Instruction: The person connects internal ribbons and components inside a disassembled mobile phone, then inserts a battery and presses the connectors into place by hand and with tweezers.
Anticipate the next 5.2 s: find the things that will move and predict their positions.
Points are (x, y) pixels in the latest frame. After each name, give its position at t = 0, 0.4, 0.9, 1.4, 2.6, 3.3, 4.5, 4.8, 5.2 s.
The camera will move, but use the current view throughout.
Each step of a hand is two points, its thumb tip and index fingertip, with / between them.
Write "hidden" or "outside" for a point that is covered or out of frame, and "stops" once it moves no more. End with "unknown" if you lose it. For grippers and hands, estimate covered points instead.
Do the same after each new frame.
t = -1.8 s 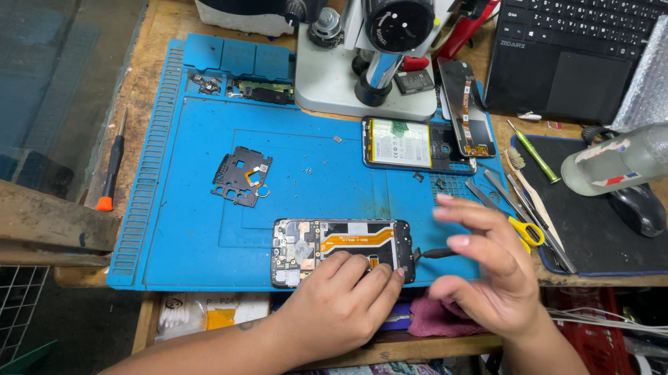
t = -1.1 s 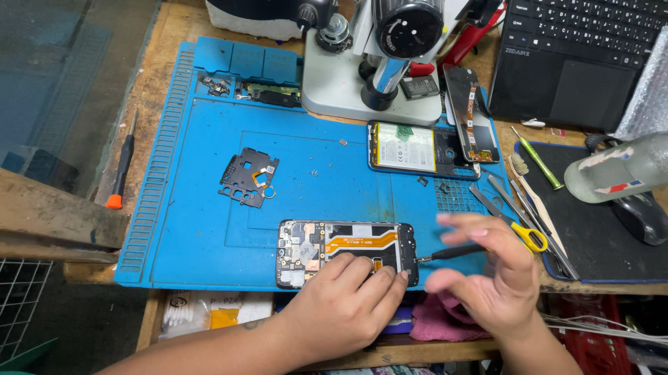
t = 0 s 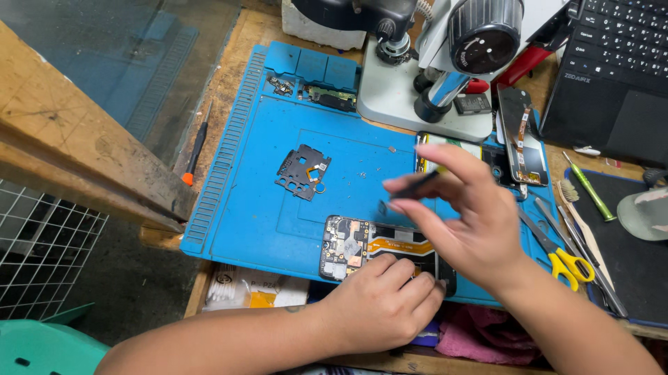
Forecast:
black screwdriver with yellow cap: (415, 186) (386, 156) (399, 144) (391, 148) (550, 211) (512, 246) (493, 262) (473, 258) (481, 258)
right hand: (404, 206)/(430, 151) (377, 172)/(393, 121) (389, 159)/(414, 113) (380, 160)/(399, 114) (523, 222)/(598, 175) (500, 256)/(544, 220) (480, 274)/(519, 239) (458, 280)/(485, 248) (448, 267)/(493, 237)

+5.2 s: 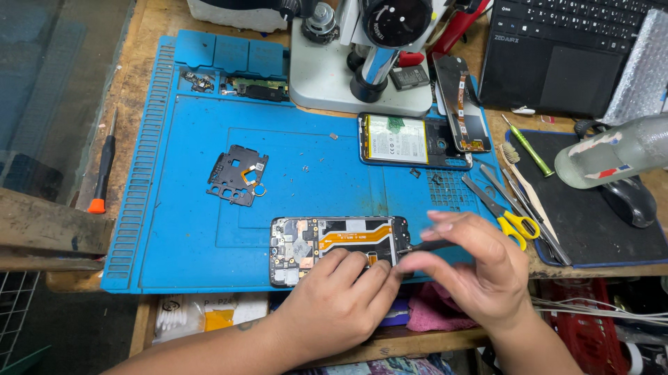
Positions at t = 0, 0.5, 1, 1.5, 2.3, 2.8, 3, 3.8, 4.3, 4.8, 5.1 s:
black screwdriver with yellow cap: (432, 245) (430, 242) (428, 247) (428, 247) (395, 165) (341, 134) (347, 133) (341, 134) (348, 130) (353, 130) (368, 123)
right hand: (403, 258)/(440, 224) (415, 269)/(442, 229) (430, 269)/(445, 236) (432, 258)/(443, 232) (390, 182)/(415, 129) (331, 150)/(349, 101) (336, 151)/(356, 101) (330, 152)/(346, 103) (338, 147)/(358, 98) (342, 145)/(362, 95) (355, 143)/(382, 84)

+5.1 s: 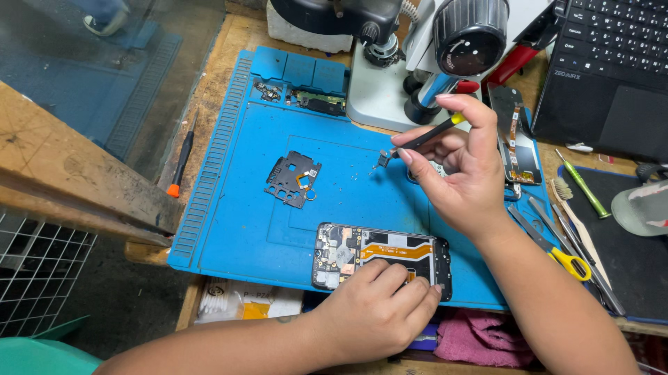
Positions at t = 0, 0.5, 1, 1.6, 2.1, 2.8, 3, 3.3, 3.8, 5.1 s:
black screwdriver with yellow cap: (422, 139) (438, 144) (497, 212) (412, 152) (415, 157) (424, 167) (430, 168) (516, 186) (507, 260) (501, 265)
left hand: (422, 309)/(431, 287) (424, 309)/(430, 288) (424, 308)/(429, 289) (424, 308)/(429, 288) (425, 312)/(430, 287) (376, 215)/(365, 204) (372, 213)/(362, 205) (358, 206)/(355, 195) (423, 311)/(435, 281) (420, 309)/(444, 286)
right hand: (407, 156)/(440, 104) (419, 160)/(465, 104) (471, 217)/(528, 178) (391, 160)/(423, 123) (401, 166)/(430, 122) (410, 181)/(446, 133) (414, 180)/(453, 133) (489, 198)/(547, 162) (499, 267)/(533, 236) (489, 273)/(525, 240)

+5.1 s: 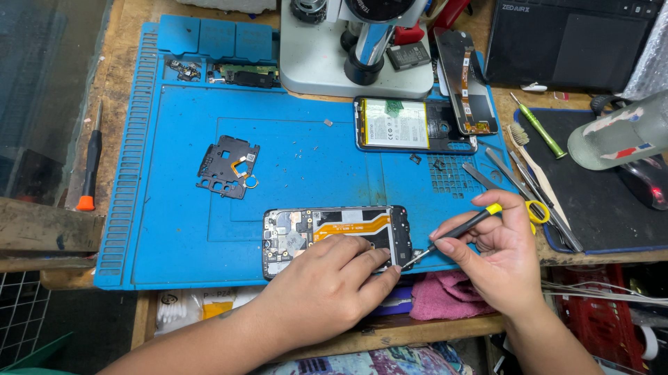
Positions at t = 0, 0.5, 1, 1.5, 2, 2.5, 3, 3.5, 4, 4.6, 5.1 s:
black screwdriver with yellow cap: (455, 232) (457, 233) (462, 233) (460, 235) (463, 249) (432, 271) (429, 274) (421, 274) (411, 275) (413, 278) (436, 204)
left hand: (372, 293)/(393, 267) (374, 295)/(391, 264) (374, 295)/(393, 264) (376, 294)/(394, 264) (375, 296)/(392, 265) (373, 297)/(389, 267) (372, 299)/(388, 268) (370, 297)/(387, 269) (370, 298)/(386, 269) (370, 298)/(384, 269) (373, 302)/(384, 278)
right hand: (444, 242)/(476, 203) (445, 242)/(478, 204) (448, 241)/(485, 205) (446, 244)/(484, 207) (439, 263)/(483, 224) (421, 288)/(436, 265) (431, 277)/(447, 258) (429, 287)/(448, 265) (432, 290)/(449, 263) (419, 284)/(432, 267) (413, 222)/(459, 169)

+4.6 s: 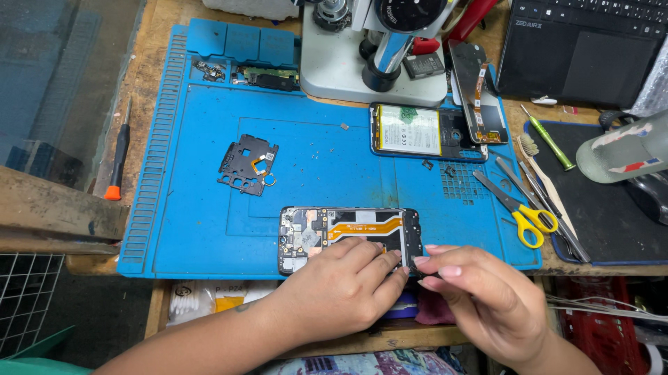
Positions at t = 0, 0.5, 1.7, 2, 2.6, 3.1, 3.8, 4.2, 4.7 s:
black screwdriver with yellow cap: (428, 274) (455, 202) (425, 146) (464, 198) (467, 226) (484, 263) (478, 277) (485, 256) (477, 260)
left hand: (384, 294)/(399, 267) (387, 298)/(398, 274) (390, 295)/(398, 276) (386, 277)/(396, 260) (392, 270)/(389, 257) (397, 291)/(387, 275) (401, 293)/(393, 269) (400, 285)/(394, 250) (396, 285)/(389, 255)
right hand: (433, 282)/(448, 263) (431, 219)/(480, 167) (408, 161)/(451, 105) (454, 209)/(496, 156) (454, 239)/(509, 191) (458, 267)/(540, 233) (447, 276)/(529, 259) (460, 264)/(537, 218) (453, 271)/(507, 227)

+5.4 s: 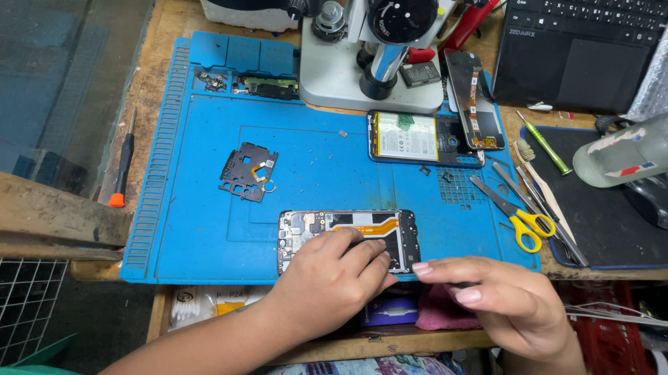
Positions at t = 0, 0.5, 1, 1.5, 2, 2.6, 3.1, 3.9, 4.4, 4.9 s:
black screwdriver with yellow cap: (451, 284) (450, 283) (447, 274) (448, 272) (446, 273) (443, 275) (435, 276) (443, 279) (464, 259) (463, 270)
left hand: (390, 287)/(381, 258) (389, 287)/(380, 259) (386, 287)/(374, 263) (386, 288)/(374, 266) (387, 288)/(375, 265) (386, 292)/(375, 266) (359, 292)/(368, 268) (287, 292)/(283, 216) (303, 281)/(295, 211) (303, 284)/(305, 227)
right hand: (456, 299)/(464, 284) (454, 295)/(466, 277) (446, 285)/(464, 260) (440, 280)/(463, 253) (442, 278)/(460, 257) (438, 284)/(462, 262) (448, 286)/(444, 265) (440, 291)/(462, 262) (465, 270)/(482, 237) (454, 275)/(486, 255)

